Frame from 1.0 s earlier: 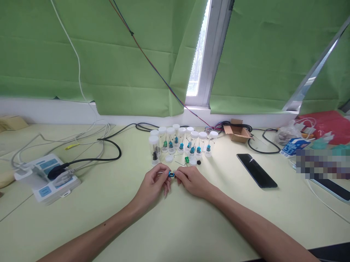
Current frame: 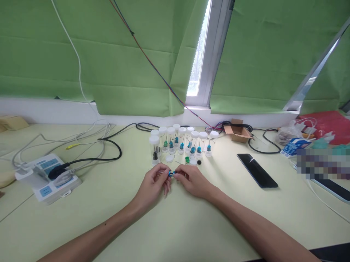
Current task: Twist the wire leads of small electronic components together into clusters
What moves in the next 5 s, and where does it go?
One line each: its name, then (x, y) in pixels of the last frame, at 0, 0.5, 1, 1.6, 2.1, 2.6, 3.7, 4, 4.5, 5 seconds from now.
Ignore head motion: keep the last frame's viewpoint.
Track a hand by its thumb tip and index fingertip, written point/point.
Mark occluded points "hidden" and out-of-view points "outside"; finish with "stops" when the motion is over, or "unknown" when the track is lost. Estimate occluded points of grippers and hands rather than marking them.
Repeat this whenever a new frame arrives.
left hand: (171, 169)/(170, 174) (171, 169)/(171, 174) (170, 169)/(170, 173) (172, 169)/(171, 174) (171, 169)/(170, 174) (173, 170)/(171, 174) (174, 173)/(173, 175) (170, 175)/(174, 176) (168, 176)/(174, 178) (167, 179)/(171, 183)
right hand: (175, 175)/(176, 179) (176, 171)/(178, 182) (174, 177)/(175, 173) (176, 173)/(177, 181) (175, 173)/(176, 179) (173, 177)/(175, 177) (173, 182)/(177, 182) (172, 178)/(174, 181) (174, 172)/(180, 183) (181, 165)/(184, 177)

